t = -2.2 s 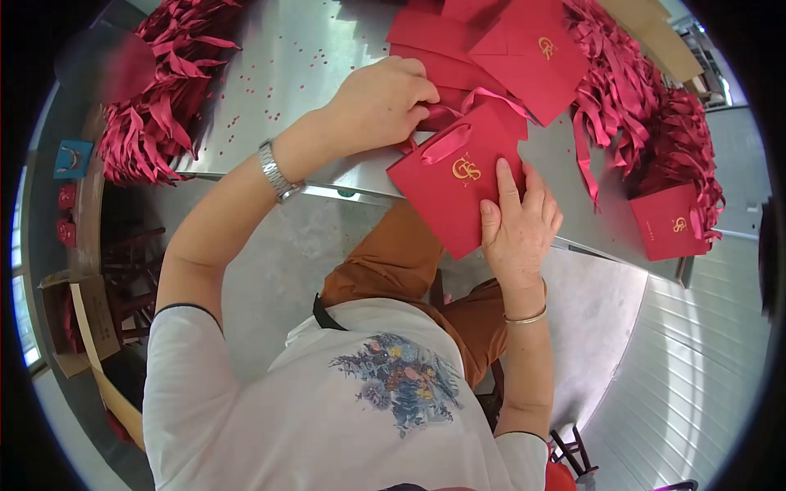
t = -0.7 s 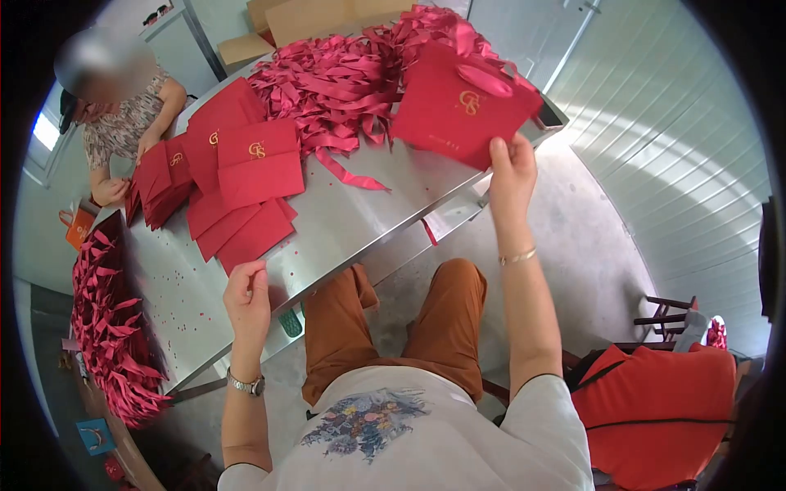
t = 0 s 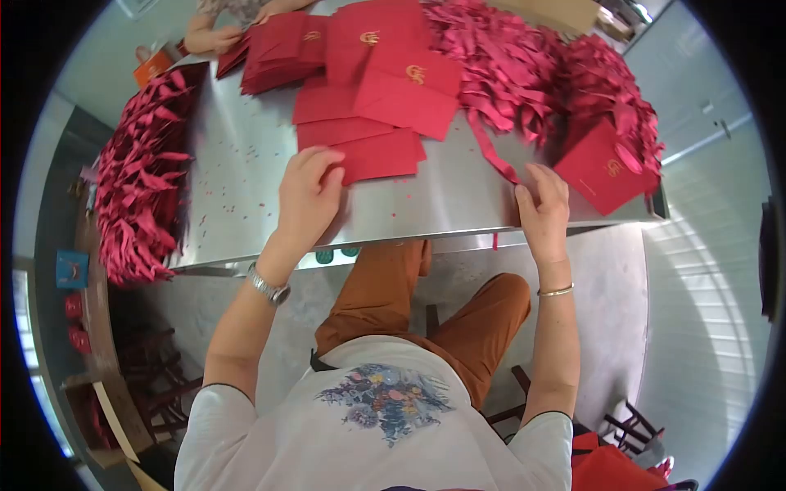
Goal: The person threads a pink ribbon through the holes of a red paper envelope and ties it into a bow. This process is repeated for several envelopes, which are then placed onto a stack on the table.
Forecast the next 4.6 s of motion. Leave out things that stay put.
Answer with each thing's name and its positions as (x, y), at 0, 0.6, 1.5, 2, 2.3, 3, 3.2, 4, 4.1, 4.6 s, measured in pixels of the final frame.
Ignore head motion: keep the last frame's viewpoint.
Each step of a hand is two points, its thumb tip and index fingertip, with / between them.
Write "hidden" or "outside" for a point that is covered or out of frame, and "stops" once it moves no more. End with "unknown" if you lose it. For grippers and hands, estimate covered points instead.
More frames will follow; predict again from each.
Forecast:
red paper bag with gold logo: (409, 88) (411, 95) (343, 179) (339, 176) (339, 176) (339, 176) (339, 176) (345, 190) (346, 194) (343, 199)
pink satin ribbon: (491, 151) (459, 169) (453, 154) (443, 168) (440, 185) (442, 179) (442, 187) (456, 164) stops
left hand: (337, 172)/(338, 158) (365, 102)/(354, 84) (319, 200)/(298, 175) (398, 236)/(411, 206) (405, 243)/(415, 233) (406, 240)/(413, 246) (361, 187)/(358, 162) (363, 159)/(372, 146) (370, 166)/(378, 154) (363, 170)/(371, 159)
right hand: (525, 186)/(530, 168) (475, 222)/(462, 214) (431, 201)/(438, 181) (401, 223)/(402, 204) (400, 240)/(397, 219) (415, 235)/(410, 225) (445, 196)/(438, 187) (400, 179)/(396, 177) (400, 172)/(399, 171) (391, 171)/(393, 173)

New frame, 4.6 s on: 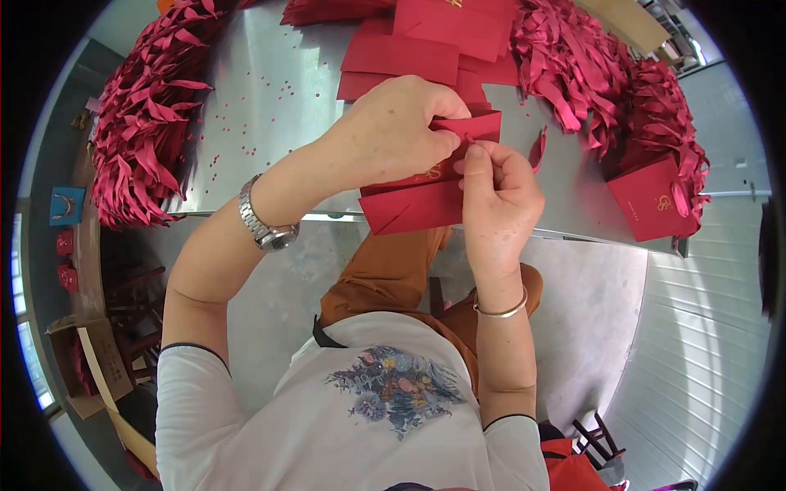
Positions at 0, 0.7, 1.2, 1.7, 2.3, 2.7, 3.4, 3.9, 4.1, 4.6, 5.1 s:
red paper bag with gold logo: (429, 174) (432, 181) (428, 190) (428, 183) (426, 189) (430, 190) (436, 184) (436, 197) (432, 202) (416, 204) (422, 204)
pink satin ribbon: (537, 153) (535, 155) (536, 161) (533, 156) (534, 147) (486, 207) (537, 159) (534, 167) (534, 168) (540, 185) (447, 144)
left hand: (443, 140)/(451, 128) (436, 143)/(445, 131) (437, 139)/(443, 131) (441, 139)/(444, 132) (435, 144)/(448, 133) (437, 147)/(450, 142) (442, 144)/(452, 134) (435, 157)/(448, 145) (428, 160)/(445, 144) (444, 147)/(453, 146) (380, 87)/(386, 84)
right hand: (472, 149)/(471, 151) (464, 147)/(468, 152) (466, 161)/(468, 164) (465, 149)/(465, 152) (468, 149)/(468, 149) (480, 154)/(475, 158) (469, 157)/(473, 156) (465, 165)/(474, 173) (458, 159)/(470, 168) (450, 167)/(467, 152) (461, 174)/(474, 155)

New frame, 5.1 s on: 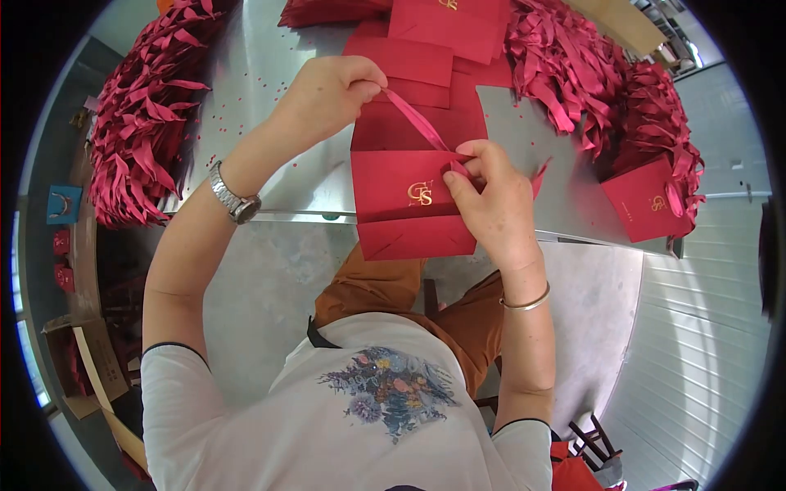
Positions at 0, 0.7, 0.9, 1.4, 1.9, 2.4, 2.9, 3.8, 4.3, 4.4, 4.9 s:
red paper bag with gold logo: (414, 203) (417, 209) (408, 199) (412, 190) (438, 205) (435, 208) (436, 209) stops
pink satin ribbon: (440, 145) (454, 168) (463, 175) (483, 179) (486, 185) (457, 149) (457, 147) (457, 151) stops
left hand: (374, 88)/(380, 85) (377, 176)/(366, 163) (365, 158)/(353, 155) (372, 147)/(367, 144) (396, 170)/(398, 165) (406, 179)/(409, 174) (408, 177)/(410, 174) (408, 181)/(412, 179) (406, 185)/(409, 178) (406, 184)/(411, 178) (411, 182)/(419, 170)
right hand: (453, 174)/(466, 155) (457, 176)/(463, 151) (477, 191)/(485, 161) (561, 295)/(553, 251) (572, 236)/(558, 225) (438, 182)/(438, 181) (438, 192)/(438, 191) (426, 190)/(432, 199) (433, 183)/(439, 194) (433, 182)/(437, 193) (429, 191)/(436, 199)

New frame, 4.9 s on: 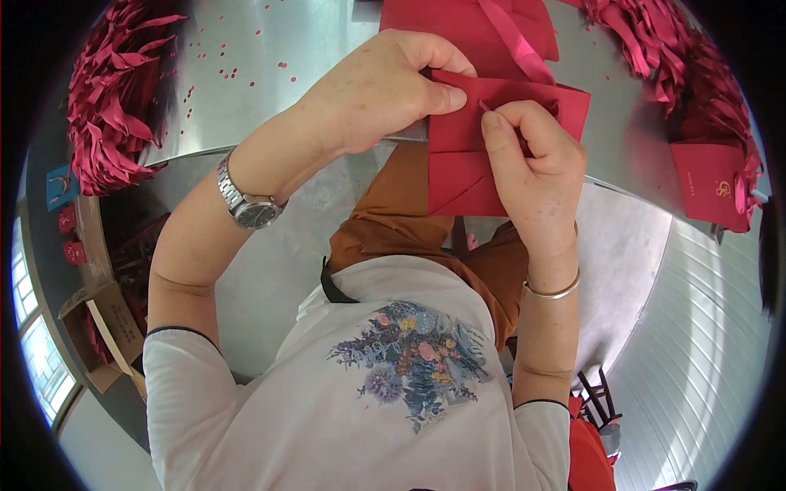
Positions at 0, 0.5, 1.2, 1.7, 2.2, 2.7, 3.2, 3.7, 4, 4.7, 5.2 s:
red paper bag with gold logo: (499, 147) (499, 147) (497, 147) (494, 149) (499, 149) (493, 146) (497, 146) (508, 140) (510, 144) (528, 135) (534, 121)
pink satin ribbon: (534, 69) (536, 71) (535, 70) (529, 78) (536, 73) (530, 68) (519, 63) (514, 54) (519, 58) (531, 73) (519, 47)
left hand: (463, 99)/(473, 84) (467, 96)/(482, 83) (462, 99)/(473, 86) (454, 91)/(457, 82) (469, 89)/(482, 91) (464, 86)/(478, 88) (451, 88)/(461, 78) (453, 89)/(470, 78) (454, 93)/(472, 79) (463, 97)/(476, 99) (443, 73)/(454, 72)
right hand: (490, 114)/(499, 127) (496, 111)/(503, 123) (487, 111)/(496, 124) (471, 109)/(487, 124) (494, 124)/(504, 134) (486, 112)/(496, 124) (474, 99)/(495, 125) (474, 97)/(485, 111) (476, 96)/(486, 112) (481, 120)/(500, 144) (469, 186)/(486, 139)

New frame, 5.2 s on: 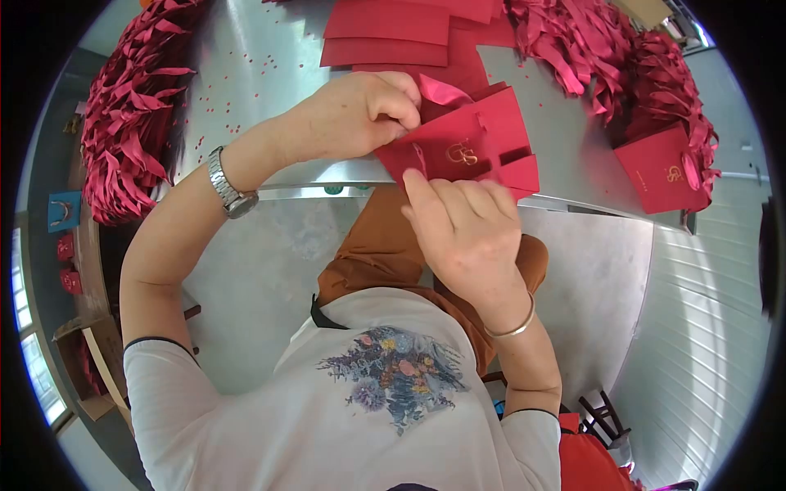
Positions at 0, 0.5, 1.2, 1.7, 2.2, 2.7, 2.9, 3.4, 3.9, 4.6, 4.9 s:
red paper bag with gold logo: (461, 153) (452, 140) (452, 140) (454, 139) (451, 140) (463, 142) (474, 145) (557, 104) (487, 121) stops
pink satin ribbon: (452, 97) (430, 131) (426, 106) (426, 103) (421, 105) (420, 103) (424, 106) (515, 17) (480, 40) stops
left hand: (392, 127)/(399, 126) (350, 71)/(352, 71) (323, 14)/(324, 2) (364, 48)/(377, 43) (353, 48)/(366, 36) (384, 134)/(380, 125) (387, 133)/(386, 129) (383, 135)/(389, 129) (489, 83)/(495, 60) stops
right hand: (417, 211)/(421, 172) (452, 188)/(498, 137) (456, 186)/(498, 138) (456, 184)/(500, 138) (456, 185)/(499, 138) (478, 188)/(544, 147) (531, 173)/(561, 143) (511, 161)/(513, 137) (494, 151)/(504, 131) (600, 31)/(603, 30) outside

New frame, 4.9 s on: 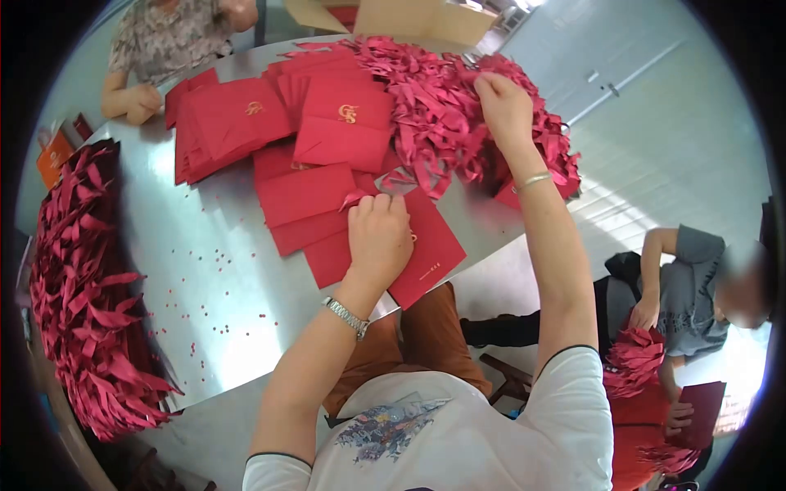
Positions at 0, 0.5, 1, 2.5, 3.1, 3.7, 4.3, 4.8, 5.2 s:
red paper bag with gold logo: (414, 248) (411, 243) (413, 244) (409, 267) (418, 276) (427, 282) (426, 293) stops
pink satin ribbon: (388, 182) (388, 182) (388, 182) (386, 197) (393, 212) (398, 216) (394, 220) (392, 224) (360, 270)
pink satin ribbon: hidden (440, 162) (454, 218) (483, 233) (485, 244) (486, 243) (489, 240) (429, 264) (409, 247)
left hand: (404, 217)/(400, 200) (405, 218)/(399, 202) (404, 215)/(398, 198) (406, 231)/(404, 222) (413, 244)/(411, 236) (416, 249)/(417, 245) (403, 255)/(410, 249) (404, 256)/(406, 253) (332, 246)/(337, 220)
right hand: (477, 79)/(478, 76) (429, 188)/(425, 185) (409, 158)/(407, 150) (429, 240)/(436, 233) (423, 241)/(428, 241) (425, 242)/(429, 241) (420, 263)/(427, 242) (421, 256)/(425, 243) (417, 242)/(422, 237)

